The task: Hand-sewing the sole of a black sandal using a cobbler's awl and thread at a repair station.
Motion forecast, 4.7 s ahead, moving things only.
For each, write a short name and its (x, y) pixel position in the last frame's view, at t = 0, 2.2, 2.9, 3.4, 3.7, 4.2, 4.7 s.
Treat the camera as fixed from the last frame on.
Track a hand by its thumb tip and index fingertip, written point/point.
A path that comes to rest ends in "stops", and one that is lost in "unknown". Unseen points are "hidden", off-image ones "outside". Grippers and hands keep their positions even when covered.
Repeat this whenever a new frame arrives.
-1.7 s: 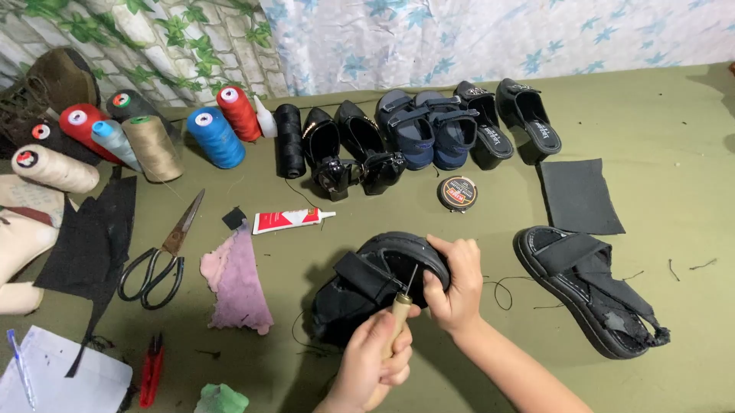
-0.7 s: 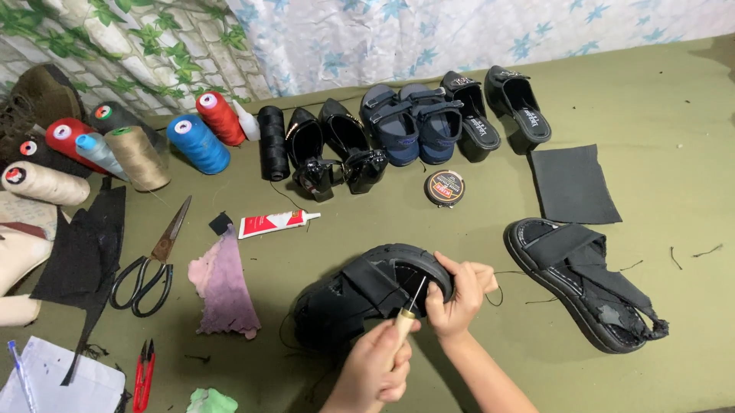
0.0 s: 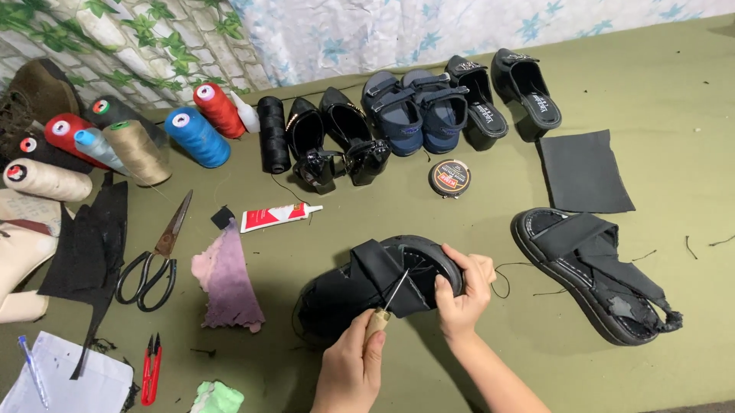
black cross-strap sandal: (377, 287) (375, 291) (367, 296) (356, 282) (361, 278) stops
wooden-handled awl: (379, 319) hidden (360, 250) (380, 229) (384, 223) (386, 222) (390, 226)
long black sewing thread: (500, 279) hidden (499, 276) (497, 277) (478, 276) (485, 279) (481, 282)
right hand: (440, 275)/(444, 252) (432, 294)/(443, 265) (447, 313)/(475, 261) (442, 293)/(446, 307) (486, 272)/(481, 285) (519, 294)/(523, 311) (519, 292)/(524, 311)

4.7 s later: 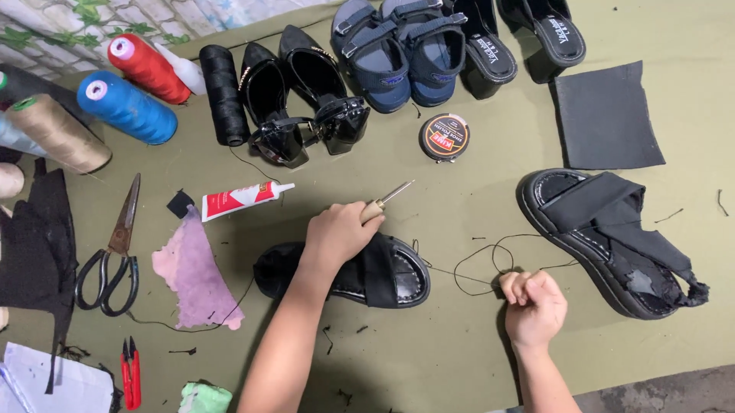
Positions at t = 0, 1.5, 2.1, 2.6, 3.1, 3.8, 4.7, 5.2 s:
black cross-strap sandal: (347, 273) (338, 330) (329, 323) (325, 317) (315, 305) (316, 300) (318, 298) (319, 295)
wooden-handled awl: (373, 210) (336, 311) (313, 297) (307, 284) (346, 371) (344, 359) (337, 355) (351, 353)
long black sewing thread: (482, 270) (500, 305) (502, 272) (514, 301) stops
left hand: (379, 217)/(359, 229) (344, 340)/(360, 288) (325, 328)/(346, 282) (319, 317)/(340, 268) (349, 346)/(338, 327) (344, 342)/(335, 328) (353, 345)/(354, 340) (362, 350)/(361, 350)
right hand: (527, 282)/(532, 302) (529, 304)/(556, 326) (563, 280)/(569, 268) (382, 344)/(397, 260) (374, 302)/(376, 277) (376, 288)/(379, 265) (377, 292)/(381, 265) (381, 284)/(384, 258)

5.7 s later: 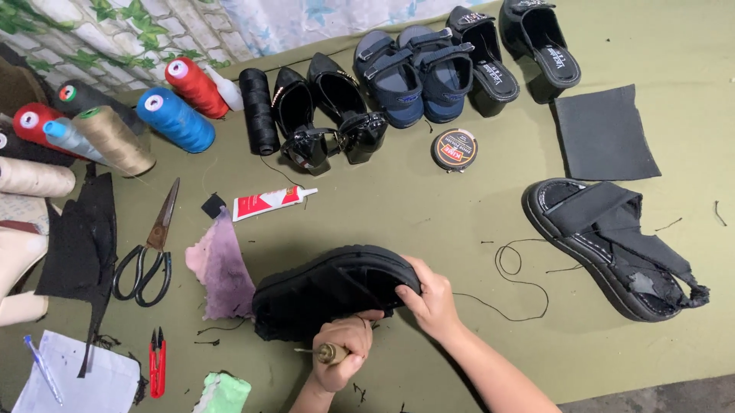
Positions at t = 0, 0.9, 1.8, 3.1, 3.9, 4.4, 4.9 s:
black cross-strap sandal: (335, 293) (330, 324) (334, 322) (341, 267) stops
wooden-handled awl: (328, 353) (349, 392) (358, 396) (315, 284) (314, 283) (312, 284) (195, 335)
long black sewing thread: (517, 287) (517, 287) (517, 287) (509, 271) (509, 253) (511, 261) (513, 269)
left hand: (364, 353)/(359, 363) (368, 374)/(359, 382) (379, 376)/(365, 384) (342, 288)/(338, 307) (337, 283)/(335, 306) (336, 283)/(331, 302) (237, 335)/(235, 337)
right hand: (400, 282)/(396, 258) (386, 330)/(378, 290) (399, 319)/(388, 286) (452, 234)/(449, 246) (645, 249)/(633, 258) unknown

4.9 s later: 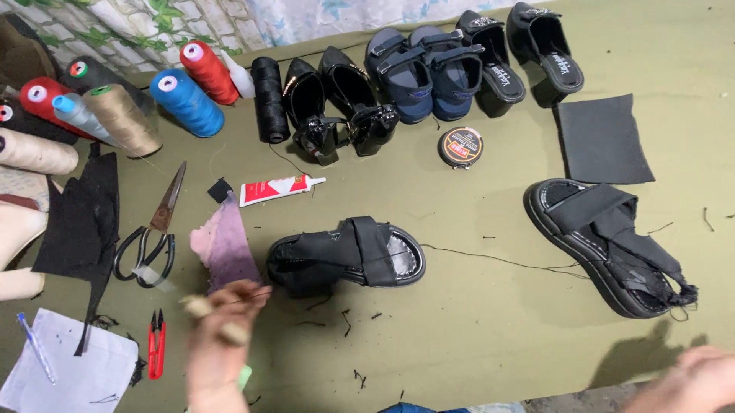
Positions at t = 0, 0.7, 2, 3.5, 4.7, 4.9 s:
black cross-strap sandal: (347, 256) (346, 253) (342, 292) (339, 264) stops
wooden-handled awl: (204, 310) hidden (312, 382) (234, 375) (216, 369) (224, 360)
left hand: (246, 312)/(244, 314) (129, 409)/(120, 361) (316, 391)/(333, 388) (260, 367)/(260, 348) (245, 372)/(237, 351) (248, 361)/(245, 337)
right hand: (724, 363)/(710, 346) (405, 264)/(425, 238) (409, 274)/(405, 256) outside/(332, 356) (322, 395)/(313, 393) (427, 268)/(419, 265)

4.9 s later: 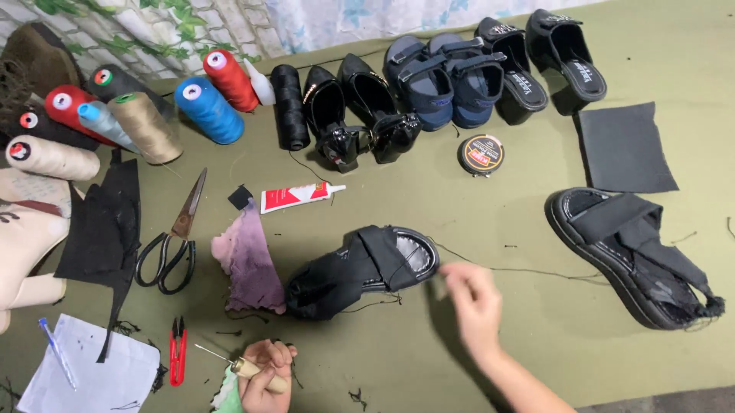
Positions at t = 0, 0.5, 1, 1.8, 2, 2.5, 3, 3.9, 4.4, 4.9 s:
black cross-strap sandal: (362, 271) (371, 265) (383, 283) (391, 306) (391, 313) (390, 336) (387, 335) (383, 294) stops
wooden-handled awl: (246, 368) (304, 281) (330, 333) (322, 340) (330, 353) (347, 389) (346, 387) (318, 310) (316, 311) (315, 324)
long black sewing thread: (523, 272) (523, 272) (523, 272) (523, 272) (523, 272) (523, 272) (523, 272) (546, 284) (533, 276) (523, 267)
left hand: (270, 369)/(266, 345) (309, 284)/(313, 253) (338, 316)/(339, 294) (337, 339)/(340, 299) (337, 345)/(344, 312) (341, 372)/(347, 353) (343, 372)/(345, 353) (331, 306)/(330, 281) (330, 306)/(330, 286) (329, 319)/(330, 291)
right hand: (453, 278)/(444, 274) (463, 238)/(476, 213) (430, 267)/(433, 233) (441, 305)/(432, 284) (441, 314)/(431, 283) (456, 310)/(457, 287) (452, 306)/(462, 298) (486, 292)/(474, 276) (709, 326)/(694, 322) unknown

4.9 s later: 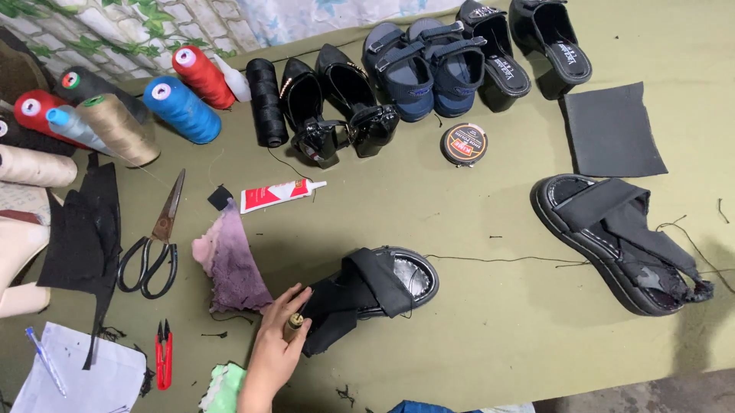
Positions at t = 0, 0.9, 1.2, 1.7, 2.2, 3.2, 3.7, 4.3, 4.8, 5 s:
wooden-handled awl: (294, 325) (259, 305) (360, 289) (390, 300) (390, 302) (398, 301) (398, 299) (404, 300) stops
left hand: (308, 319)/(309, 291) (280, 307)/(271, 287) (359, 303)/(358, 279) (385, 312)/(382, 284) (387, 315)/(380, 288) (398, 319)/(384, 290) (399, 315)/(386, 310) (407, 314)/(392, 288) stops

